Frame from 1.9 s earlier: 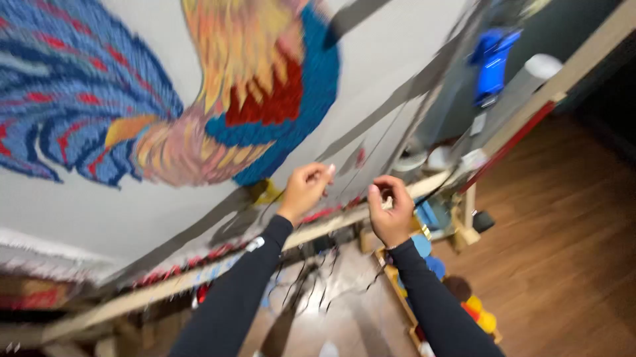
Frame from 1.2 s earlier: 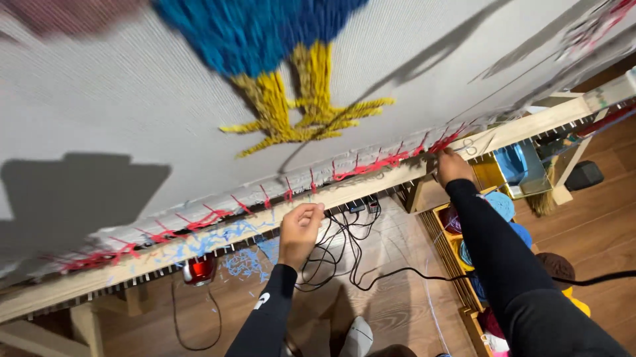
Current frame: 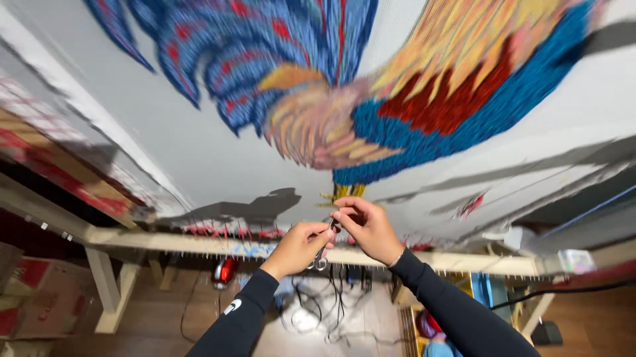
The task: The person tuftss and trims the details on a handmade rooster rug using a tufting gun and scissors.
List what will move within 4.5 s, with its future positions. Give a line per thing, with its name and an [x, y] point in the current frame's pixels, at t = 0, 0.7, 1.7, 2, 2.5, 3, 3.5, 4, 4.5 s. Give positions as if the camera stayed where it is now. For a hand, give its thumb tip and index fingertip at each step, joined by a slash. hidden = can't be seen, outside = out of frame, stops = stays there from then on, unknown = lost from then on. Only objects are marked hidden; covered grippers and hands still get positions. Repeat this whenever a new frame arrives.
small silver metal scissors: [326, 245] [330, 241] [362, 225] [355, 226] [346, 219] [346, 214] [343, 210] [345, 213] [337, 213]
left hand: [329, 235]/[331, 237] [331, 242]/[331, 230] [304, 207]/[290, 189] [307, 205]/[292, 184] [311, 201]/[306, 180] [309, 195]/[306, 170] stops
right hand: [338, 217]/[335, 210] [342, 236]/[330, 215] [335, 210]/[335, 200] [332, 208]/[333, 200] [325, 202]/[323, 195] [322, 195]/[320, 190] [321, 191]/[318, 186] [320, 197]/[318, 192] [317, 189]/[315, 185]

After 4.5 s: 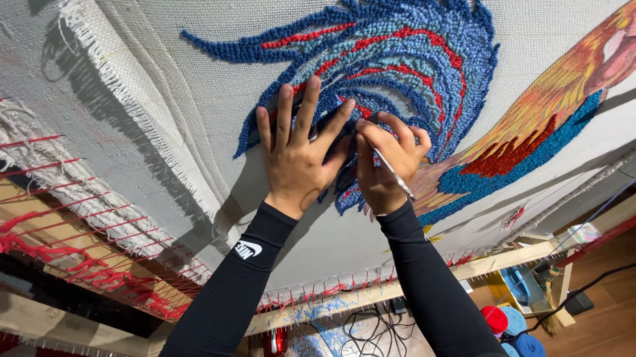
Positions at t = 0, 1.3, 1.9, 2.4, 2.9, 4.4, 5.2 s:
small silver metal scissors: [388, 166] [405, 158] [392, 162] [399, 159] [400, 161] [437, 163] [396, 162]
left hand: [348, 135]/[354, 102] [344, 137]/[352, 107] [344, 135]/[352, 105] [344, 139]/[353, 105] [341, 138]/[349, 108] [349, 146]/[348, 112] [340, 138]/[337, 105]
right hand: [362, 131]/[362, 126] [372, 133]/[372, 126] [364, 128]/[366, 127] [366, 132]/[366, 128] [367, 132]/[367, 129] [409, 133]/[407, 124] [365, 132]/[364, 124]

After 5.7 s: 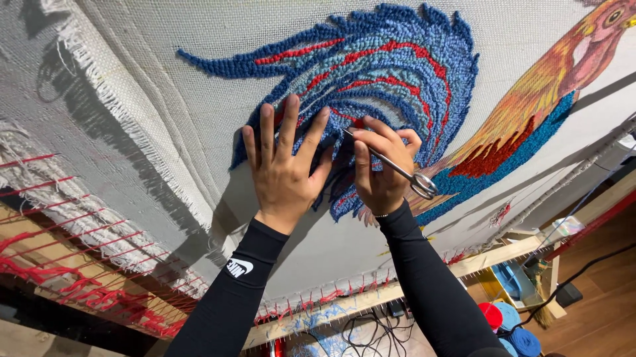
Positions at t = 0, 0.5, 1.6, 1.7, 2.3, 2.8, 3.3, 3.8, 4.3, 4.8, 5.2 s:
small silver metal scissors: [392, 165] [387, 163] [409, 157] [409, 157] [416, 152] [418, 152] [403, 156] [391, 149] [396, 151] [384, 148] [381, 148]
left hand: [330, 148]/[326, 112] [331, 150]/[327, 114] [332, 155]/[330, 119] [332, 156]/[329, 121] [347, 144]/[350, 101] [347, 140]/[349, 97] [339, 136]/[330, 91] [341, 141]/[332, 96] [335, 140]/[326, 91] [333, 142]/[319, 95] [330, 147]/[314, 98]
right hand: [357, 141]/[358, 134] [353, 140]/[353, 133] [374, 129]/[374, 119] [375, 129]/[374, 118] [380, 124]/[380, 114] [381, 123]/[380, 114] [370, 129]/[367, 119] [358, 122]/[357, 113] [362, 126]/[361, 117] [353, 117]/[352, 112] [350, 117]/[351, 113]

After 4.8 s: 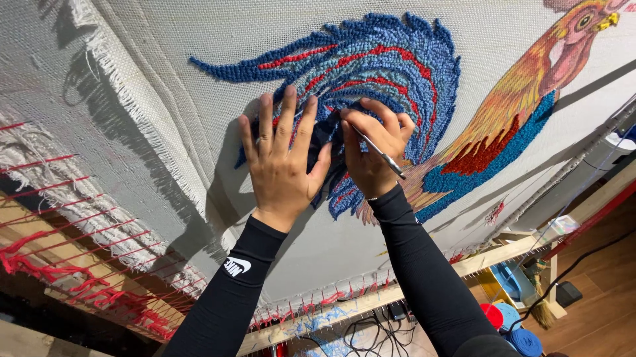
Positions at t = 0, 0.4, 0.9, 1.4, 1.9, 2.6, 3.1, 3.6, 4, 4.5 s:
small silver metal scissors: [377, 149] [373, 149] [383, 152] [395, 158] [415, 195] [437, 235] [461, 234] [461, 206] [450, 193] [442, 183]
left hand: [329, 145]/[314, 101] [326, 150]/[310, 105] [325, 154]/[309, 109] [320, 167]/[303, 125] [347, 183]/[345, 144] [375, 208]/[405, 168] [387, 190]/[412, 144] [397, 190]/[408, 152] [392, 184]/[397, 145] [393, 181]/[396, 145]
right hand: [346, 121]/[345, 116] [344, 120]/[344, 117] [347, 127]/[347, 124] [361, 138]/[359, 128] [383, 170]/[375, 162] [421, 223]/[405, 222] [447, 220]/[432, 216] [439, 193]/[442, 185] [425, 174]/[431, 168] [418, 164]/[424, 156]

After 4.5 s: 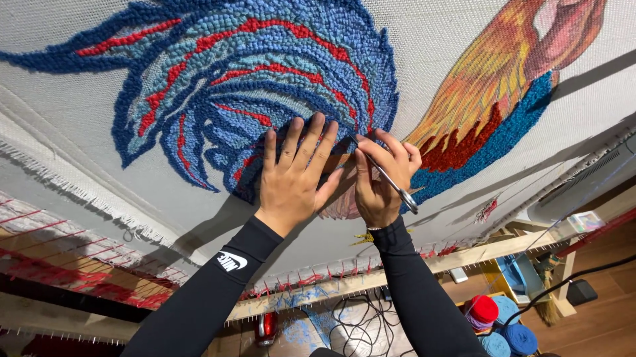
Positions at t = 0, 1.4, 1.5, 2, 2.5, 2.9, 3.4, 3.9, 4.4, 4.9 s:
small silver metal scissors: [386, 176] [392, 167] [390, 166] [392, 169] [392, 168] [382, 166] [370, 195] [371, 191] [369, 187] [374, 185]
left hand: [339, 169]/[333, 126] [338, 158]/[339, 116] [338, 158]/[339, 116] [339, 158]/[341, 115] [338, 158]/[338, 116] [337, 158]/[338, 116] [332, 160]/[338, 120] [330, 160]/[338, 121] [325, 157]/[329, 124] [324, 161]/[331, 125]
right hand: [359, 151]/[364, 141] [359, 143]/[360, 138] [359, 142]/[358, 137] [359, 146]/[360, 140] [357, 143]/[357, 135] [353, 139]/[352, 130] [344, 169]/[344, 163] [344, 161]/[345, 155] stops

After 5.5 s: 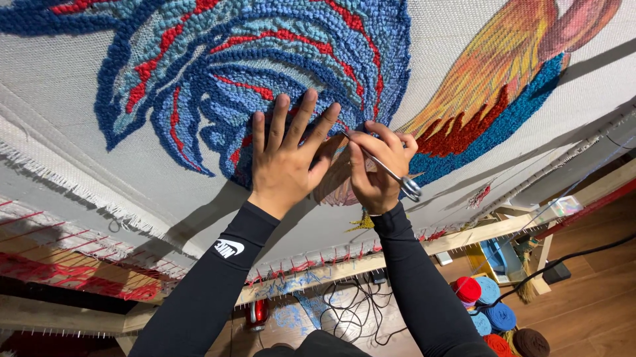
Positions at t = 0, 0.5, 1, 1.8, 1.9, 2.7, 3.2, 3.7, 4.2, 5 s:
small silver metal scissors: [383, 167] [379, 165] [384, 170] [381, 169] [380, 168] [429, 187] [414, 191] [364, 182] [347, 169] [343, 158]
left hand: [327, 148]/[337, 108] [326, 146]/[339, 109] [329, 147]/[337, 112] [331, 153]/[340, 115] [334, 158]/[341, 121] [337, 175]/[339, 143] [300, 182]/[273, 152] [306, 172]/[283, 136] [301, 166]/[283, 129] [298, 151]/[278, 112]
right hand: [350, 142]/[350, 134] [348, 139]/[350, 132] [353, 145]/[354, 141] [350, 145]/[352, 140] [350, 142]/[352, 136] [402, 154]/[404, 146] [386, 165]/[386, 159] [329, 149]/[331, 143] [308, 141]/[311, 131] [304, 134]/[308, 125]

